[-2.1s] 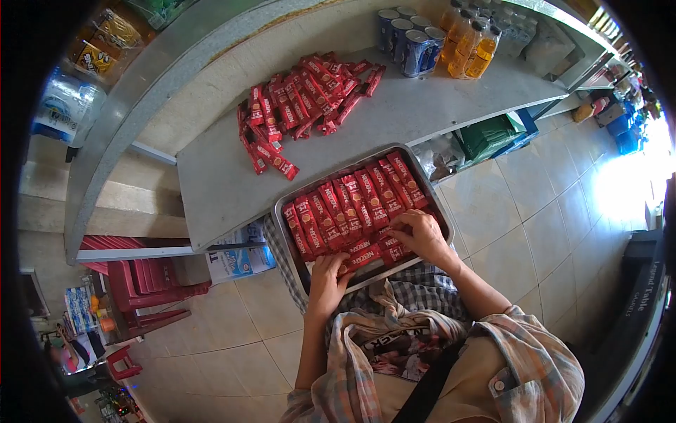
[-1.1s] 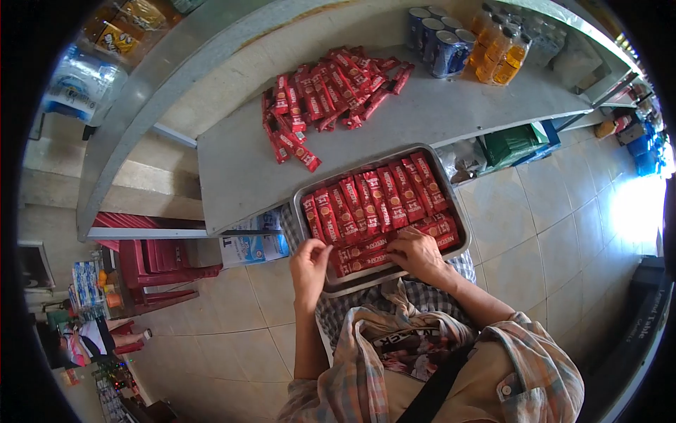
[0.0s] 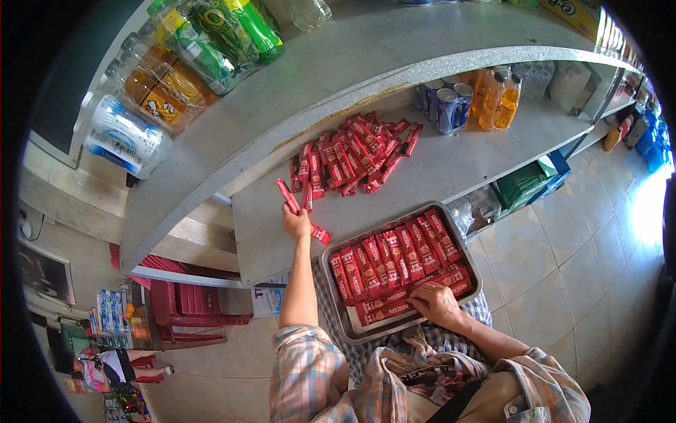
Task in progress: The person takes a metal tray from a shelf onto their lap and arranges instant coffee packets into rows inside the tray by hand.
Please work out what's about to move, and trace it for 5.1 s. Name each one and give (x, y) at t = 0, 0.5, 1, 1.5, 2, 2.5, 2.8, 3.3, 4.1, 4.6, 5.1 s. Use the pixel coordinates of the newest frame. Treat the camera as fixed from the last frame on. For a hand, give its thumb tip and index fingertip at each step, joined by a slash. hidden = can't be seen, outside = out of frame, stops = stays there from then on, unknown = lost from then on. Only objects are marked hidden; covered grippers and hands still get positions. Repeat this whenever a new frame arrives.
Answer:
bunch of red coffee packets: (295, 202) (324, 264) (319, 283) (287, 295) (304, 287) (309, 287) (314, 285) (315, 289) (349, 283) (339, 280) (381, 306)
red coffee packet: hidden (368, 299) (378, 317) (383, 307) (384, 302) (380, 308) (377, 306) (374, 306) hidden hidden hidden
left hand: (300, 209)/(289, 203) (345, 268)/(329, 262) (336, 282)/(320, 274) (296, 292)/(284, 287) (318, 287)/(304, 280) (324, 290)/(310, 281) (330, 289)/(319, 279) (331, 294)/(320, 283) (354, 301)/(351, 289) (333, 295)/(345, 293) (368, 325)/(364, 304)
right hand: (413, 302)/(415, 297) (382, 301)/(377, 299) (386, 316)/(378, 317) (414, 307)/(399, 302) (404, 303)/(397, 296) (402, 308)/(392, 307) (390, 305)/(381, 303) (389, 303)/(384, 296) (403, 292)/(402, 294) (403, 310)/(402, 294) (411, 296)/(411, 282)

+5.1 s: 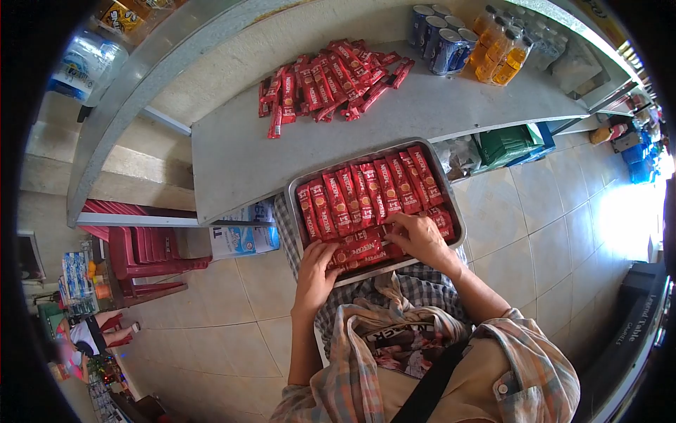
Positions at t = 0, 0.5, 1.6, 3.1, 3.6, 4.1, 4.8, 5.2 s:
bunch of red coffee packets: hidden hidden (369, 78) (397, 192) (391, 204) (384, 236) (413, 212) (433, 190)
left hand: (339, 269)/(336, 244) (339, 267)/(335, 248) (352, 257)/(342, 240) (369, 249)/(371, 240) (372, 262)/(367, 250) (351, 258)/(344, 252) (376, 253)/(375, 241) (384, 249)/(381, 241)
right hand: (390, 238)/(390, 222) (372, 259)/(368, 246) (358, 70)/(366, 66) (398, 211)/(405, 188) (396, 220)/(397, 198) (396, 253)/(380, 227) (414, 224)/(413, 215) (434, 191)/(428, 196)

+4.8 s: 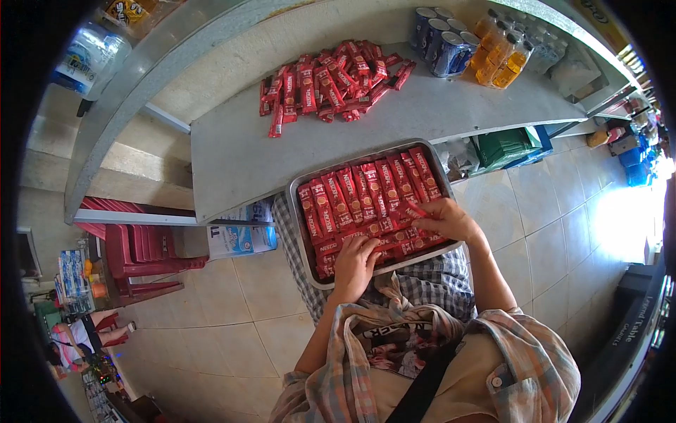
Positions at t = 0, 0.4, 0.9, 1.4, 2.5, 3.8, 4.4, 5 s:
bunch of red coffee packets: (414, 213) (434, 191) (413, 205) (395, 245) hidden hidden hidden hidden
bunch of red coffee packets: hidden hidden hidden hidden (347, 85) (366, 123) (352, 238) (299, 252)
left hand: (376, 253)/(376, 241) (384, 248)/(382, 241) (359, 242)/(357, 237) (376, 254)/(374, 247) (378, 246)/(377, 242) (376, 247)/(362, 219) (353, 231)/(350, 213) (297, 246)/(300, 231)
right hand: (415, 224)/(413, 216) (435, 192)/(429, 197) (421, 216)/(414, 201) (408, 247)/(406, 238) (332, 95)/(357, 65) (369, 115)/(362, 107) (366, 261)/(361, 242) (400, 223)/(399, 187)

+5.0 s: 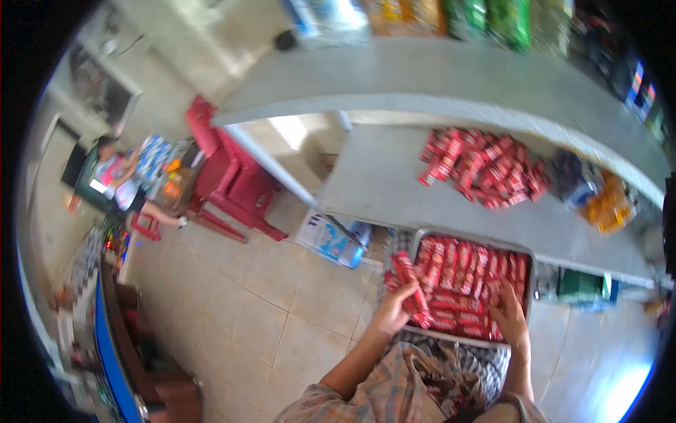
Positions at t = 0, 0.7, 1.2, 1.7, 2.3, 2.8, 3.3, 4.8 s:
bunch of red coffee packets: (409, 288) (394, 298) (407, 295) (400, 297) (427, 307) (451, 307) (457, 301) (473, 278)
red coffee packet: hidden hidden hidden hidden (462, 289) (486, 299) (488, 298) hidden
left hand: (412, 282)/(418, 272) (397, 291)/(396, 281) (411, 291)/(408, 281) (401, 286)/(406, 277) (430, 287)/(440, 280) (453, 308)/(455, 294) (462, 304)/(464, 286) (482, 276)/(478, 255)
right hand: (490, 307)/(503, 280) (438, 304)/(438, 299) (441, 301)/(443, 290) (455, 295)/(451, 284) (467, 301)/(470, 292) (501, 304)/(500, 296) (501, 309)/(502, 295) (511, 295)/(517, 287)

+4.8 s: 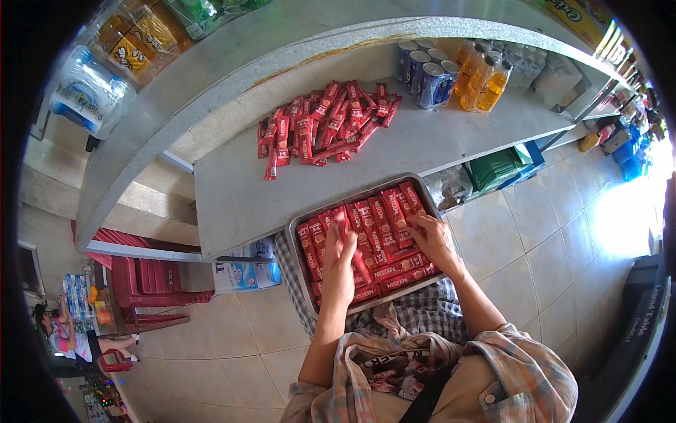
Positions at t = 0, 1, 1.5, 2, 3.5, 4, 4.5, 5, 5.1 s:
bunch of red coffee packets: hidden hidden hidden (153, 187) (291, 126) (353, 228) (371, 246) (328, 267) (327, 269)
red coffee packet: hidden hidden hidden hidden hidden hidden hidden (390, 235) (381, 221)
left hand: (356, 237)/(343, 217) (351, 240)/(321, 171) (149, 138)/(132, 5) (123, 255)/(77, 243) (298, 128)/(278, 118) (366, 245)/(353, 225) (374, 263)/(359, 241) (331, 269)/(334, 260) (330, 269)/(333, 259)
right hand: (410, 230)/(411, 218) (395, 252)/(395, 235) (397, 246)/(397, 241) (398, 244)/(397, 239) (399, 246)/(399, 240) (384, 257)/(383, 254) (383, 270)/(384, 263) (393, 250)/(404, 252) (388, 238)/(399, 241)

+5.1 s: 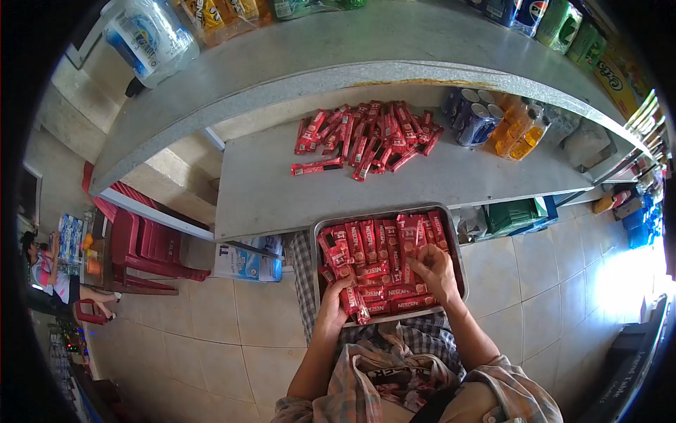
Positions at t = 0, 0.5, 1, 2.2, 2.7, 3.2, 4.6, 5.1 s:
bunch of red coffee packets: (344, 277) (340, 277) (339, 282) (350, 269) (350, 271) (354, 287) (337, 293) (330, 292)
red coffee packet: hidden hidden (374, 292) (379, 239) (382, 238) (384, 236) hidden hidden
red coffee packet: hidden hidden hidden hidden hidden (386, 265) (377, 247) (367, 242)
left hand: (348, 278)/(352, 269) (344, 279)/(345, 274) (343, 282)/(351, 268) (361, 280)/(361, 274) (362, 277)/(364, 271) (359, 284)/(364, 276) (345, 280)/(345, 274) (332, 276)/(332, 266)
right hand: (411, 260)/(421, 265) (407, 252)/(408, 248) (369, 299)/(379, 294) (380, 277)/(374, 258) (387, 274)/(380, 256) (384, 267)/(380, 270) (372, 263)/(380, 257) (360, 278)/(355, 266)

